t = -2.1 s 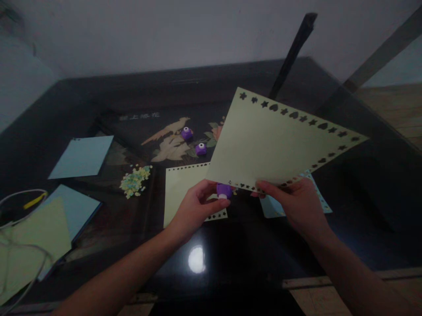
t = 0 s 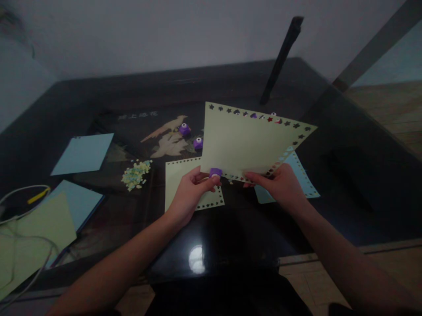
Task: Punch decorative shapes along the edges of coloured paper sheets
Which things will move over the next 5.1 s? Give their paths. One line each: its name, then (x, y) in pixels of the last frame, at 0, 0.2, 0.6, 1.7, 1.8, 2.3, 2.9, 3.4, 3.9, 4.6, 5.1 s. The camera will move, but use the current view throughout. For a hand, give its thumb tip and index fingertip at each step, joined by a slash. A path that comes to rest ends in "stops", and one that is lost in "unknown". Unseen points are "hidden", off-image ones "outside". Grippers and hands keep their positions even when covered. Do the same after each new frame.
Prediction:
light green paper sheet with punched edges: (249, 145) (248, 146) (249, 146) (249, 146) (249, 145) (249, 147) (248, 145) (249, 146) (253, 142) (269, 132) (270, 131)
purple craft punch: (216, 175) (215, 174) (215, 175) (215, 175) (215, 174) (215, 175) (214, 174) (215, 175) (217, 174) (229, 180) (228, 186)
left hand: (220, 177)/(216, 176) (221, 177)/(217, 174) (221, 177)/(218, 173) (220, 177)/(218, 173) (220, 177)/(218, 173) (220, 177)/(218, 173) (219, 177)/(217, 171) (219, 176)/(218, 170) (222, 176)/(221, 169) (235, 187)/(233, 173) (230, 196)/(235, 172)
right hand: (245, 175)/(245, 176) (245, 175)/(244, 176) (244, 175)/(245, 176) (245, 176)/(244, 177) (245, 176)/(244, 177) (245, 176)/(245, 179) (244, 177)/(244, 178) (245, 177)/(245, 180) (248, 174)/(249, 175) (259, 165)/(260, 164) (259, 165)/(261, 162)

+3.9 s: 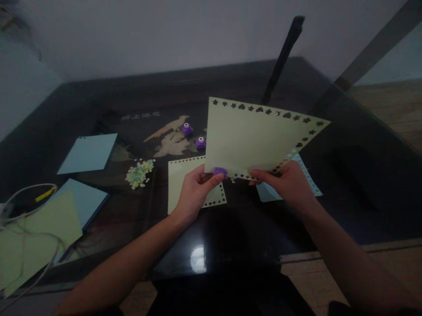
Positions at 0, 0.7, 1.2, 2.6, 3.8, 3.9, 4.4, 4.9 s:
light green paper sheet with punched edges: (256, 140) (271, 130) (273, 130) (284, 123) (335, 121) (336, 121) (324, 123) (288, 138)
purple craft punch: (220, 173) (231, 178) (230, 184) (226, 176) (242, 138) stops
left hand: (225, 174)/(224, 168) (237, 185)/(236, 171) (232, 195)/(237, 170) (229, 180)/(231, 167) (245, 140)/(245, 138) (245, 139)/(245, 138) (242, 138)/(244, 129) (250, 146)/(249, 149)
right hand: (250, 173)/(251, 174) (261, 163)/(263, 163) (261, 164)/(263, 161) (282, 148)/(280, 144) (328, 146)/(319, 149) (327, 146)/(318, 151) (320, 148)/(312, 156) (293, 158)/(290, 164)

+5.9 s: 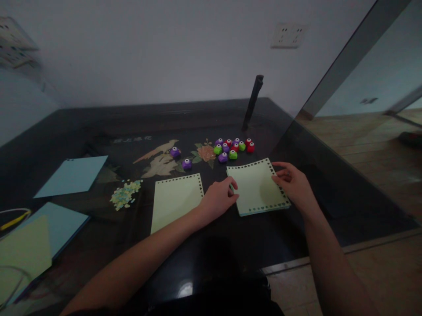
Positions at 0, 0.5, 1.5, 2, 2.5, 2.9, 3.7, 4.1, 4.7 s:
light green paper sheet with punched edges: (178, 201) (178, 201) (178, 201) (178, 201) (178, 201) (178, 201) (180, 199) (179, 199) (174, 190)
left hand: (236, 196)/(237, 191) (237, 200)/(239, 194) (238, 202)/(240, 197) (239, 200)/(242, 196) (175, 186)/(179, 186) (161, 186)/(164, 178) (169, 196)/(167, 178) (168, 195)/(165, 181) (159, 180)/(154, 168)
right hand: (271, 176)/(272, 165) (272, 181)/(270, 170) (273, 182)/(270, 174) (276, 175)/(274, 170) (261, 171)/(258, 169) (202, 186)/(198, 178) (193, 192)/(192, 176) (194, 191)/(193, 177) (194, 174)/(195, 170)

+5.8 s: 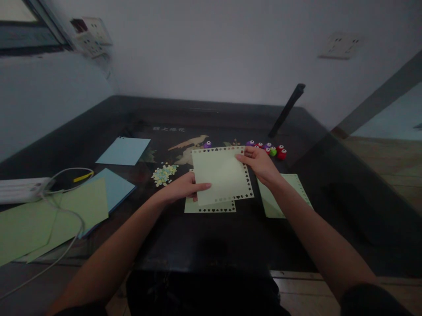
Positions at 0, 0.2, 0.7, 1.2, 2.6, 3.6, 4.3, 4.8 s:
light green paper sheet with punched edges: (222, 175) (220, 172) (189, 139) (177, 135) (227, 159) (232, 162) (230, 162) (228, 162)
purple craft punch: (207, 146) (207, 146) hidden hidden (251, 188) (247, 192) stops
left hand: (212, 187)/(210, 192) (211, 186)/(210, 190) (189, 155)/(190, 165) (184, 151)/(186, 160) (233, 186)/(231, 192) (234, 189)/(232, 197) (235, 189)/(233, 193) (236, 189)/(235, 188)
right hand: (234, 155)/(232, 153) (243, 145)/(238, 153) (224, 138)/(223, 143) (203, 148)/(207, 144) (252, 187)/(249, 182) (244, 198)/(245, 187) stops

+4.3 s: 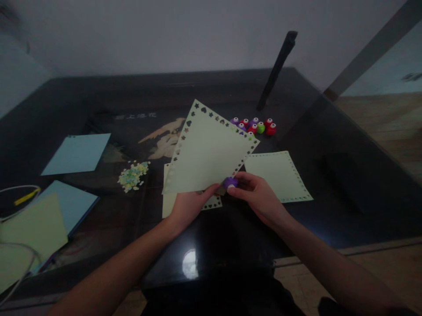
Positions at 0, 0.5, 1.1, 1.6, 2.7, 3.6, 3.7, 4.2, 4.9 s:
light green paper sheet with punched edges: (208, 151) (206, 152) (206, 152) (207, 153) (209, 156) (192, 148) (192, 148) (189, 148) (194, 144)
purple craft punch: (231, 184) (231, 185) (231, 185) (231, 185) (233, 183) (243, 173) stops
left hand: (217, 183)/(216, 188) (218, 183)/(218, 181) (218, 184)/(218, 182) (218, 185)/(218, 189) (218, 183)/(221, 196) (211, 179)/(213, 194) (211, 179)/(212, 194) (209, 178)/(211, 193) (205, 174)/(203, 188)
right hand: (227, 190)/(228, 180) (226, 191)/(229, 182) (226, 191)/(230, 183) (226, 189)/(229, 183) (230, 190)/(230, 179) (248, 165)/(236, 170) (248, 165)/(237, 170) (245, 171)/(238, 171) (241, 176)/(237, 168)

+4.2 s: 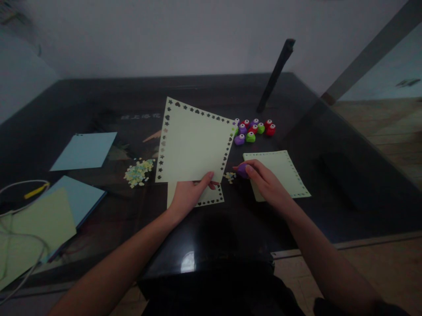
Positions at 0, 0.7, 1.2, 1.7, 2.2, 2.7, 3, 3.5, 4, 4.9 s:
light green paper sheet with punched edges: (194, 145) (199, 142) (198, 141) (207, 143) (211, 148) (217, 149) (220, 154) (242, 152) (276, 160) (273, 175)
purple craft punch: (243, 170) (246, 169) (269, 146) (266, 139) (264, 137) hidden hidden hidden hidden (268, 138)
left hand: (212, 173)/(214, 189) (208, 170)/(206, 184) (206, 168)/(201, 181) (207, 169)/(201, 179) (207, 171)/(202, 179) (208, 172)/(206, 178) (213, 175)/(211, 175) (219, 166)/(215, 166) (254, 170)/(253, 169) (253, 183)/(257, 178)
right hand: (246, 167)/(240, 168) (242, 172)/(239, 165) (265, 150)/(265, 145) (263, 141)/(264, 137) (262, 139)/(263, 135) (257, 137)/(253, 140) (249, 145)/(250, 143) (272, 149)/(271, 148) (305, 158)/(304, 154) (297, 171)/(293, 165)

